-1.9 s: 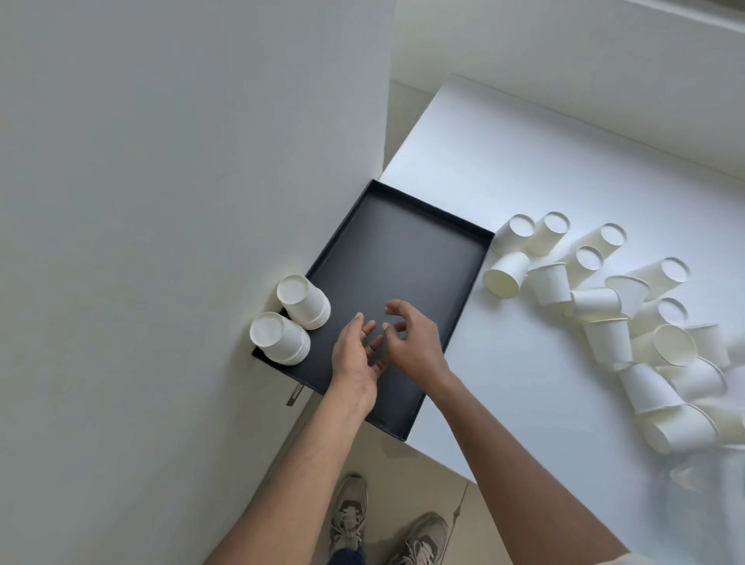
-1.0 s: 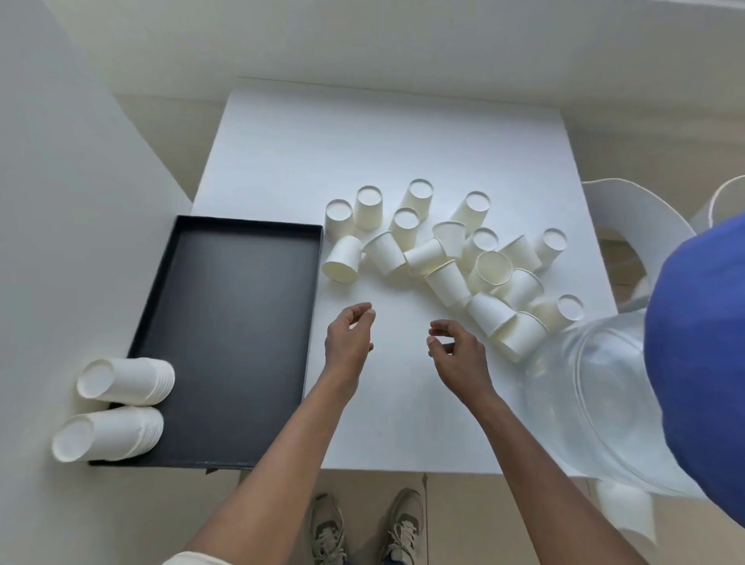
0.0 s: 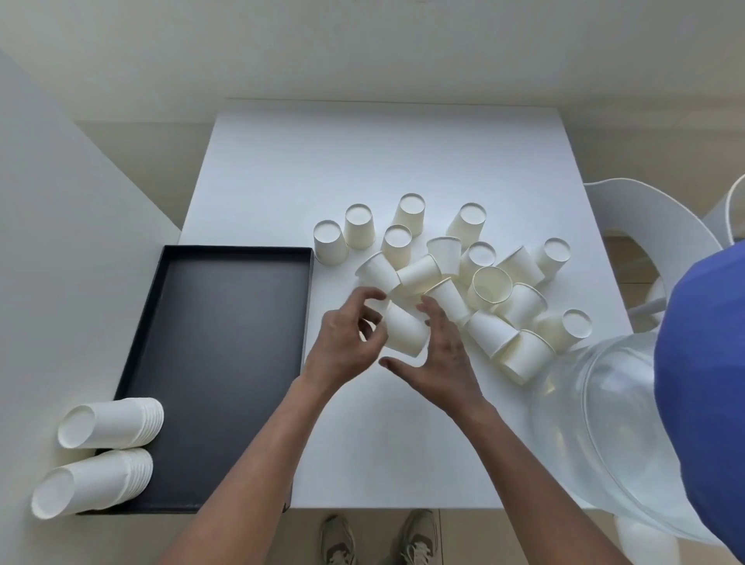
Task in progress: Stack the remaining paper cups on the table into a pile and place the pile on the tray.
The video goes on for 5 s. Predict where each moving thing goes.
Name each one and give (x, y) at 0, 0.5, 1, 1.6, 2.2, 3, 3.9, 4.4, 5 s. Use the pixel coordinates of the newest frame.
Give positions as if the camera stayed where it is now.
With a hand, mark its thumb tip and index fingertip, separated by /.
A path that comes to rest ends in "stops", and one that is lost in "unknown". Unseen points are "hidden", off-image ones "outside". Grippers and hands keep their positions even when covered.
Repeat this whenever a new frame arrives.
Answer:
white paper cup: (403, 328) (426, 349) (431, 353) (437, 362) (450, 362) (452, 359) (442, 359) (443, 362) (408, 351)
white paper cup: (378, 274) (381, 273) (393, 310) (432, 348) hidden hidden hidden hidden hidden
white paper cup: (448, 301) (448, 301) (448, 301) (448, 301) (448, 314) (448, 348) hidden hidden hidden
white paper cup: (419, 274) (419, 274) (419, 274) (419, 274) (419, 274) (419, 274) (417, 303) (439, 345) hidden
left hand: (382, 324)/(382, 298) (381, 279)/(379, 260) (377, 310)/(385, 311) (423, 348)/(426, 359) (436, 310)/(438, 310) (445, 307)/(443, 304) (412, 297)/(412, 303) (445, 353)/(449, 358) (434, 361)/(397, 325)
right hand: (384, 360)/(423, 301) (410, 361)/(436, 324) (419, 366)/(443, 330) (422, 371)/(446, 335) (440, 375)/(466, 339) (440, 371)/(469, 336) (433, 372)/(457, 337) (430, 365)/(451, 321) (434, 382)/(474, 326)

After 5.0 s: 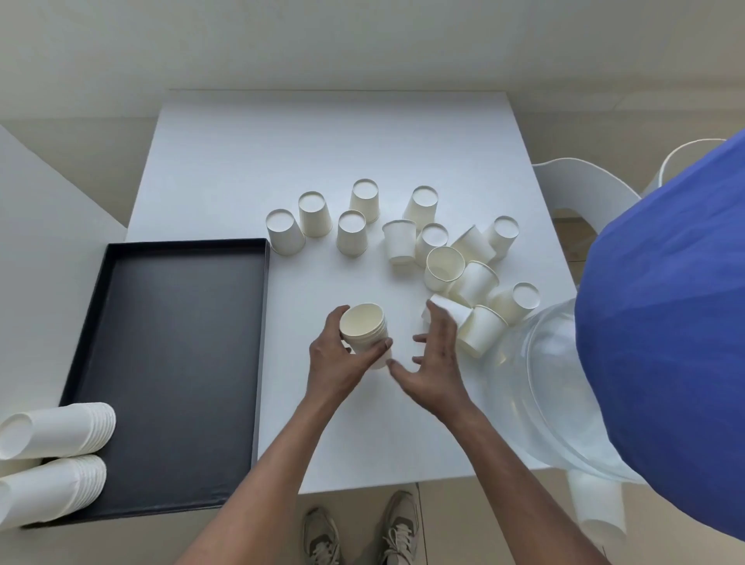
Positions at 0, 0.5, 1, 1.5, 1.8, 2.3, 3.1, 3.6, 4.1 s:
white paper cup: (367, 334) (359, 342) (342, 347) (348, 354) (353, 362) (351, 361) (358, 358) (341, 355) (333, 352)
white paper cup: (449, 312) (435, 314) (371, 310) (356, 345) hidden hidden hidden hidden hidden
white paper cup: (481, 330) (481, 330) (481, 330) (481, 330) (484, 314) (425, 345) (367, 348) hidden hidden
white paper cup: (443, 268) (443, 268) (443, 268) (443, 268) (443, 268) (443, 268) (444, 268) (409, 292) (347, 335)
left hand: (389, 341)/(353, 309) (382, 358)/(347, 315) (354, 363)/(334, 323) (357, 372)/(347, 327) (361, 384)/(342, 327) (358, 384)/(347, 334) (361, 382)/(348, 324) (348, 380)/(319, 317) (351, 374)/(312, 311)
right hand: (390, 362)/(426, 304) (417, 333)/(444, 307) (388, 338)/(382, 322) (402, 335)/(413, 328) (459, 338)/(488, 318) (433, 335)/(429, 333) (424, 308)/(426, 292) (405, 316)/(403, 307) (353, 370)/(354, 366)

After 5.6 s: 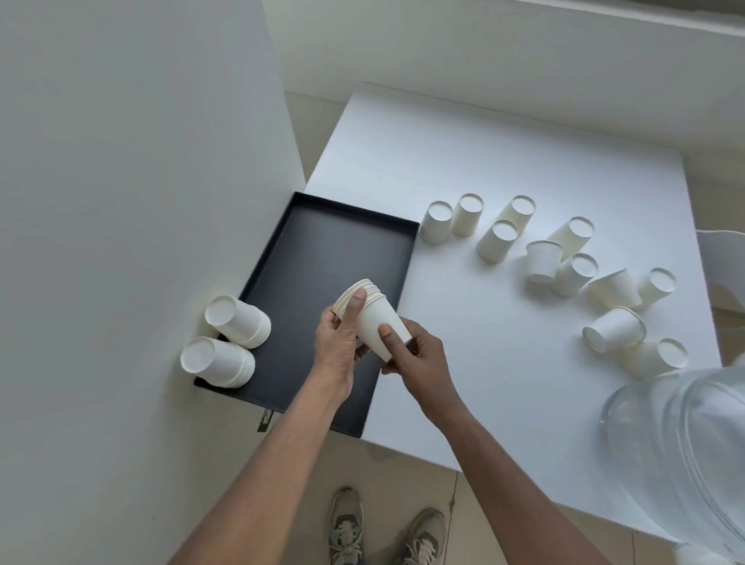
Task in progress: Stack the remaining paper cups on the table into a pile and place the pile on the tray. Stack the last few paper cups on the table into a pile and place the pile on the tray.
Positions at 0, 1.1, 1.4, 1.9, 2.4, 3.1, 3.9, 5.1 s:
white paper cup: (375, 319) (286, 288) (272, 284) (252, 283) stops
white paper cup: (613, 331) (613, 331) (613, 331) (613, 331) (613, 331) (613, 331) (613, 331) (508, 326)
left hand: (362, 293)/(357, 303) (284, 302)/(303, 293) (264, 298)/(290, 288) (278, 292)/(295, 289) (299, 294)/(310, 300) (412, 300)/(413, 302) (491, 314)/(493, 315) (509, 312)/(487, 286)
right hand: (383, 328)/(380, 325) (274, 299)/(286, 267) (261, 296)/(269, 268) (275, 301)/(274, 291) (303, 302)/(306, 287) (450, 326)/(451, 312) (552, 334)/(576, 314) (510, 341)/(533, 290)

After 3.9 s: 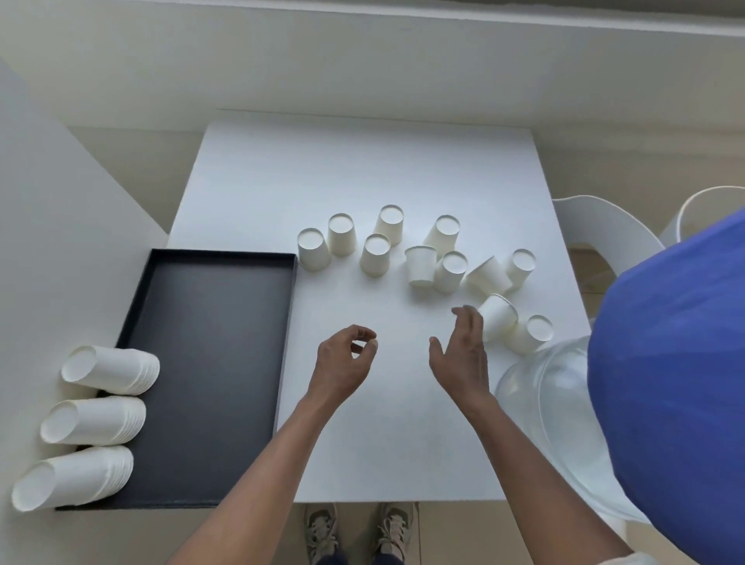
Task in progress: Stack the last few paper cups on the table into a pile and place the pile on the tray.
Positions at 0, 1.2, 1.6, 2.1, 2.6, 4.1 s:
white paper cup: (497, 317) (401, 339) (430, 340) (462, 342) (392, 314) (364, 333)
white paper cup: (531, 333) (531, 333) (531, 333) (531, 333) (531, 333) (400, 286)
left hand: (371, 340)/(374, 340) (388, 333)/(367, 309) (390, 345)/(367, 321) (389, 339)/(370, 321) (399, 343)/(374, 294) (381, 345)/(353, 301)
right hand: (435, 341)/(453, 316) (395, 361)/(405, 307) (422, 338)/(443, 304) (456, 351)/(466, 339) (393, 329)/(395, 325) (382, 299)/(416, 287)

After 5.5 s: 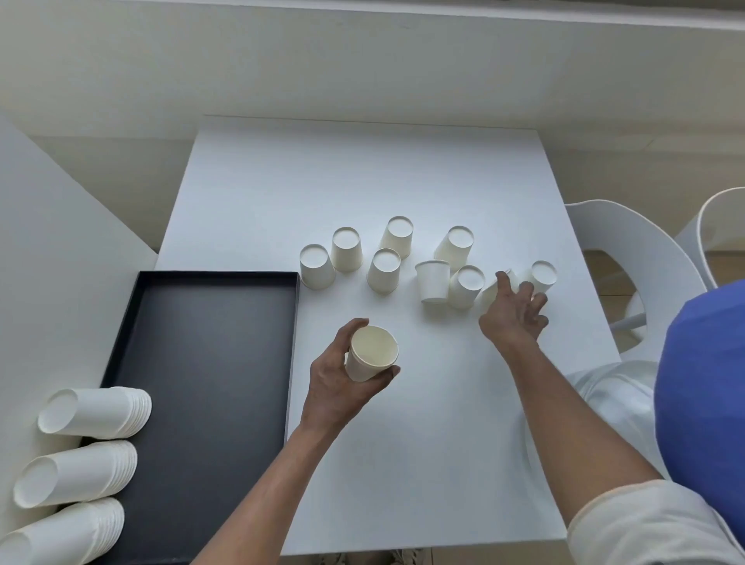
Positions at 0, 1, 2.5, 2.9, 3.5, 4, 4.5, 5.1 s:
white paper cup: (370, 353) (367, 356) (370, 351) (374, 352) (370, 357) (372, 357) (365, 353) (353, 349)
white paper cup: (501, 287) (394, 332) hidden hidden hidden hidden hidden hidden
white paper cup: (433, 281) (433, 281) (392, 304) (378, 342) hidden hidden hidden hidden
white paper cup: (466, 287) (466, 287) (466, 287) (466, 287) (435, 319) (389, 316) (369, 339) hidden
left hand: (396, 368)/(365, 322) (402, 368)/(373, 322) (393, 365)/(362, 318) (396, 368)/(369, 321) (396, 374)/(366, 327) (398, 372)/(371, 323) (390, 365)/(361, 315) (376, 365)/(343, 314)
right hand: (497, 319)/(500, 279) (374, 346)/(410, 305) (398, 315)/(417, 323) (393, 326)/(398, 308) (438, 329)/(440, 304) (383, 328)/(416, 281) (387, 332)/(375, 323) (387, 295)/(373, 250)

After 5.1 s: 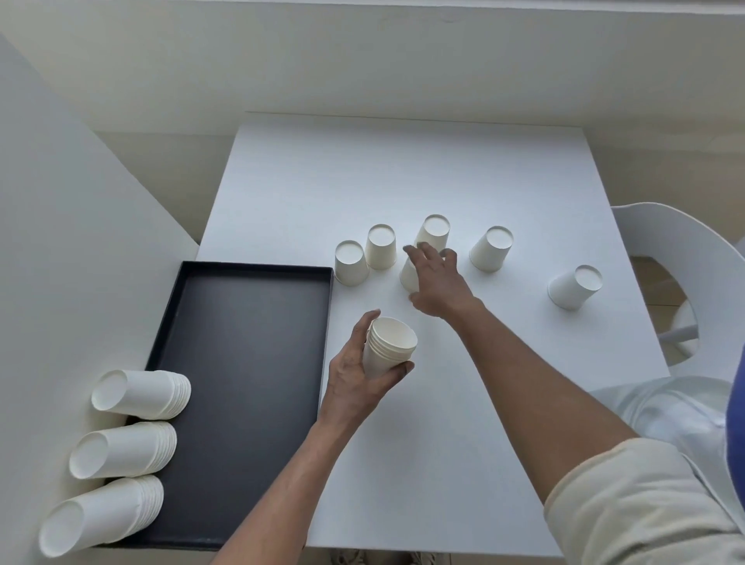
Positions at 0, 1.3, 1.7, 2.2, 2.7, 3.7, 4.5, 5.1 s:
white paper cup: (388, 347) (411, 349) (411, 354) (404, 356) (406, 357) (387, 374) (376, 379) (307, 390)
white paper cup: (414, 270) (416, 332) hidden hidden hidden hidden hidden hidden
white paper cup: (575, 287) (575, 287) (575, 287) (563, 284) (525, 292) (410, 339) (375, 379) hidden
left hand: (411, 365)/(379, 312) (433, 369)/(400, 307) (431, 376)/(405, 321) (422, 377)/(394, 319) (424, 378)/(397, 321) (411, 395)/(373, 327) (402, 403)/(346, 323) (319, 372)/(286, 352)
right hand: (422, 295)/(409, 248) (430, 331)/(433, 319) (522, 291)/(554, 270) (552, 298)/(568, 281) (507, 295)/(524, 301) (404, 351)/(423, 311) (376, 356)/(383, 331) (328, 415)/(329, 386)

